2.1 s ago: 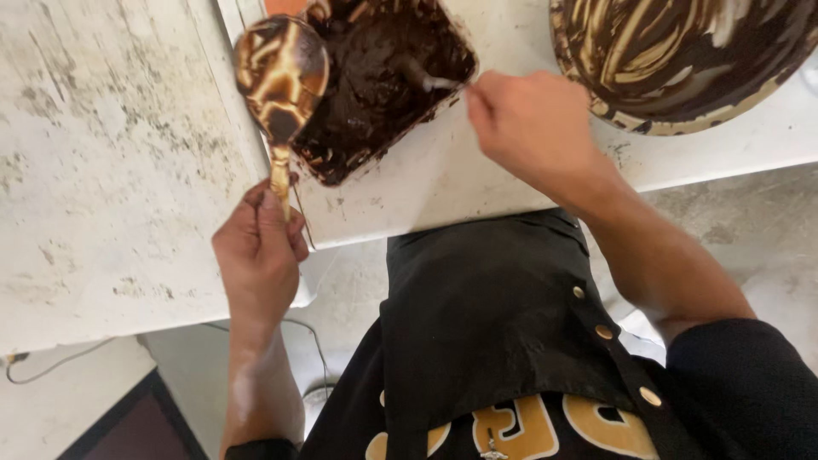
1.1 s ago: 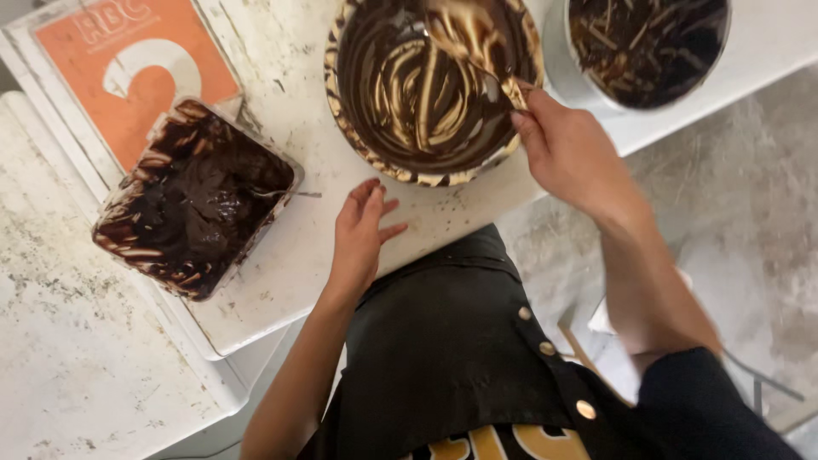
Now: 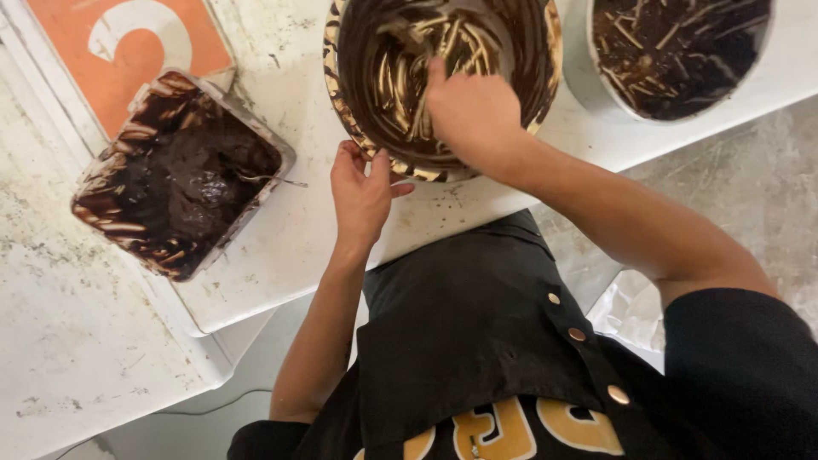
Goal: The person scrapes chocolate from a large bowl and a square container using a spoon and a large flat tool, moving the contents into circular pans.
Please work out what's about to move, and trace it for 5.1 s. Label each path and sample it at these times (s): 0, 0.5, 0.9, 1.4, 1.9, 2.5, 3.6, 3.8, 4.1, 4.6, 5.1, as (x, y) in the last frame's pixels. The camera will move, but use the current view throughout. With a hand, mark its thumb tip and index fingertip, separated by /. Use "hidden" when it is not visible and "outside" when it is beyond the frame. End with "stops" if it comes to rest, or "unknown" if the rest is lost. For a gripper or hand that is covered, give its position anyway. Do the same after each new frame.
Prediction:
large gold serving spoon: (422, 51) (452, 73) (432, 64) (404, 52) (448, 35) (432, 59) (413, 152) (471, 124) (467, 117) (474, 94) (393, 142)
large metal mixing bowl: (442, 66) (427, 74) (417, 75) (422, 84) (416, 82) (403, 92) (400, 108) (405, 114) (419, 116) (427, 115) (399, 116)
left hand: (384, 149)/(378, 145) (374, 143)/(370, 139) (386, 159)/(381, 146) (387, 167)/(383, 159) (382, 161)/(376, 150) (360, 172)/(349, 157) (349, 178)/(341, 167) (352, 185)/(344, 176) (371, 188)/(324, 131) (379, 190)/(331, 135) (368, 191)/(330, 146)
right hand: (459, 100)/(450, 49) (495, 108)/(480, 80) unknown

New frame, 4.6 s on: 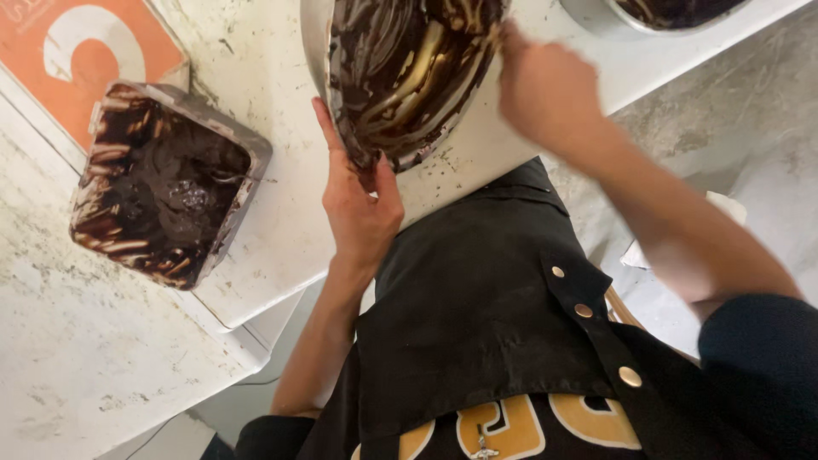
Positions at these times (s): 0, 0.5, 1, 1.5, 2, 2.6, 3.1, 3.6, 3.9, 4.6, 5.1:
large gold serving spoon: (479, 23) (391, 98) (423, 122) (429, 123) (397, 114) (443, 11) outside (434, 90) outside (437, 53) (447, 103)
large metal mixing bowl: (403, 61) (378, 66) (394, 72) (400, 75) (397, 68) (428, 67) (380, 49) (368, 54) (370, 57) (370, 62) (384, 59)
left hand: (382, 156)/(317, 102) (370, 159)/(318, 116) (382, 166)/(350, 133) (385, 166)/(330, 122) (378, 166)/(323, 124) (372, 162)/(373, 141) (296, 101)/(272, 65) (285, 49)/(285, 7) (294, 46)/outside (294, 63)/outside (320, 81)/(303, 31)
right hand: (510, 49)/(504, 21) (448, 106)/(446, 117) (478, 132)/(476, 133) (474, 154)/(470, 155) (450, 145)/(442, 144) (485, 56)/(483, 40) (545, 7)/outside (493, 91)/(499, 83) (496, 28)/outside (497, 108)/(480, 68) (506, 141)/(507, 130)

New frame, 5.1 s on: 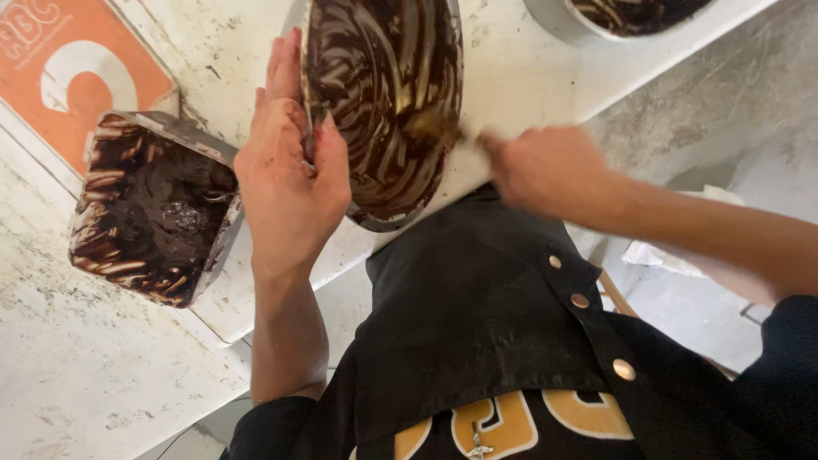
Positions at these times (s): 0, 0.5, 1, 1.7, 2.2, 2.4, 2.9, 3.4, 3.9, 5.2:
large gold serving spoon: (441, 128) (460, 141) (431, 60) (278, 170) (318, 167) (322, 164) (320, 172) (293, 181) (295, 181) (303, 176)
small metal spoon: hidden hidden hidden (362, 69) (367, 118) (354, 138) (351, 141) (365, 63) (378, 78) (370, 97)
large metal mixing bowl: (381, 100) (369, 92) outside stops
left hand: (323, 123)/(307, 82) (299, 114)/(287, 111) (344, 151)/(346, 141) (305, 194)/(341, 193) (334, 204)/(364, 179) (338, 206)/(373, 184) (340, 212)/(371, 188) (322, 222)/(343, 193) (321, 222)/(343, 193) (312, 229)/(304, 208)
right hand: (499, 161)/(499, 150) (505, 158)/(498, 149) (510, 104)/(486, 119) (386, 70)/(393, 39) (404, 124)/(412, 124) (376, 146)/(379, 146) (380, 145)/(390, 144) (405, 85)/(410, 88) (412, 94)/(429, 96) (397, 102)/(425, 109)

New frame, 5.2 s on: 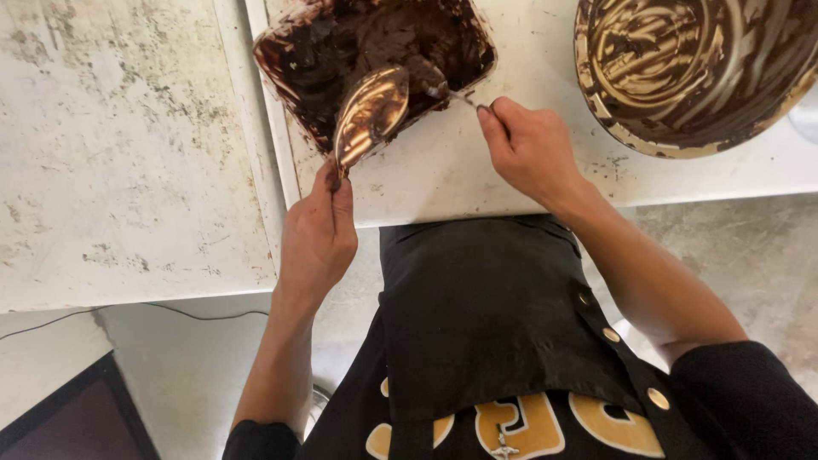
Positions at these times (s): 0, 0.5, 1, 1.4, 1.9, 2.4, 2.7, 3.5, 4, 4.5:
large gold serving spoon: (362, 128) (366, 114) (348, 101) (349, 99) (364, 117) (382, 121) (394, 126) (387, 127) (376, 117) (376, 122)
small metal spoon: (452, 93) (435, 112) (498, 68) (453, 96) (412, 125) (437, 113) (451, 126) (467, 81) (415, 144) (427, 123)
left hand: (344, 182)/(342, 158) (345, 161)/(337, 126) (336, 160)/(336, 142) (346, 162)/(363, 157) (351, 160)/(385, 157) (356, 167)/(400, 163) (366, 171)/(411, 172) (363, 169)/(407, 170) (363, 167)/(397, 166) (355, 171)/(394, 170)
right hand: (482, 113)/(499, 132) (470, 130)/(488, 145) (520, 98)/(519, 105) (480, 130)/(491, 141) (444, 142)/(456, 150) (449, 124)/(463, 134) (459, 127)/(473, 136) (485, 95)/(501, 107) (447, 162)/(465, 167) (456, 140)/(476, 156)

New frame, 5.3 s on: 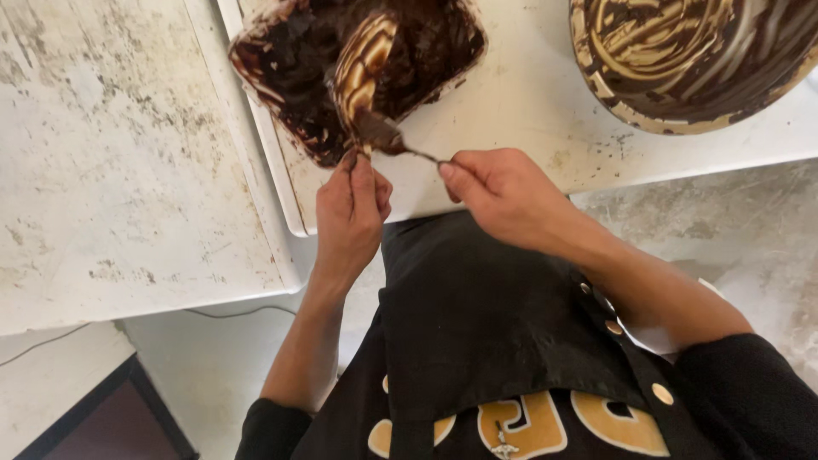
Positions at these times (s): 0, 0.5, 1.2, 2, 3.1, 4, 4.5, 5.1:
large gold serving spoon: (358, 96) (358, 117) (358, 103) (361, 109) (375, 115) (262, 73) (247, 69) (638, 96)
small metal spoon: (406, 149) (440, 80) (455, 65) (457, 74) (438, 74) (420, 53) (414, 86) (381, 92)
left hand: (364, 156)/(381, 176) (349, 162)/(388, 161) (353, 160)/(379, 153) (345, 160)/(340, 131) (353, 166)/(345, 134) (262, 149)/(253, 130) (270, 142)/(278, 117) (474, 166)/(473, 128)
right hand: (450, 171)/(462, 195) (467, 101)/(487, 121) (480, 86)/(497, 100) (473, 92)/(485, 115) (473, 99)/(487, 125) (452, 93)/(464, 102) (429, 144)/(449, 83) (590, 162)/(582, 148)

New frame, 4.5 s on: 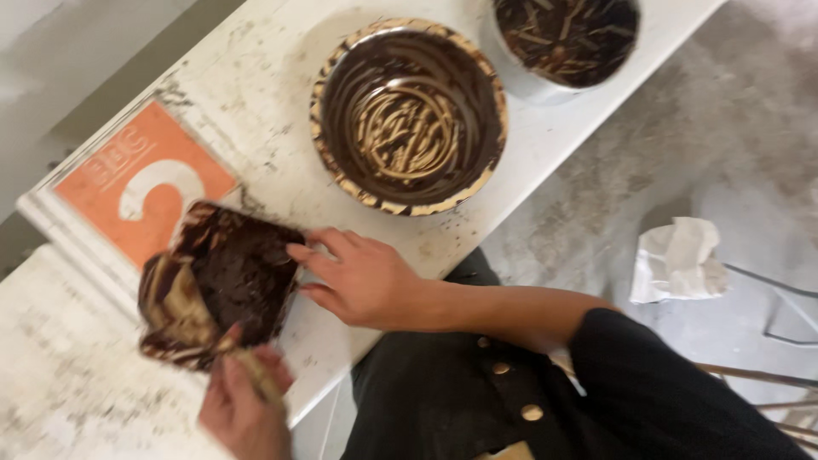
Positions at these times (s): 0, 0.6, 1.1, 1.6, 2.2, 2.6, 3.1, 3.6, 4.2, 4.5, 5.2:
large gold serving spoon: (198, 326) (435, 162) (424, 100) (393, 140) (396, 133) (361, 86) (372, 90) (385, 176) (399, 163) (410, 172) (390, 192)
small metal spoon: (297, 262) (278, 282) stops
large metal mixing bowl: (409, 118) (409, 118) (324, 176) (341, 156) (336, 146) (341, 152) (345, 146) (347, 150) (346, 152) (345, 152) (347, 160)
left hand: (234, 359)/(239, 336) (381, 273)/(369, 247) (286, 224)/(259, 206) (301, 179)/(266, 154) (302, 170)/(272, 140) (299, 171)/(268, 139) (303, 174)/(277, 138) (303, 184)/(280, 147) (301, 180)/(276, 148) (302, 178)/(280, 149) (306, 186)/(286, 158)
right hand: (313, 297)/(300, 255) (442, 220)/(436, 211) (471, 136)/(467, 119) (452, 175)/(427, 159) (440, 148)/(413, 129) (423, 113)/(388, 79) (422, 110)/(397, 82) (435, 179)/(424, 181) (452, 169)/(446, 166) (468, 179)/(448, 154) (440, 196)/(434, 199)

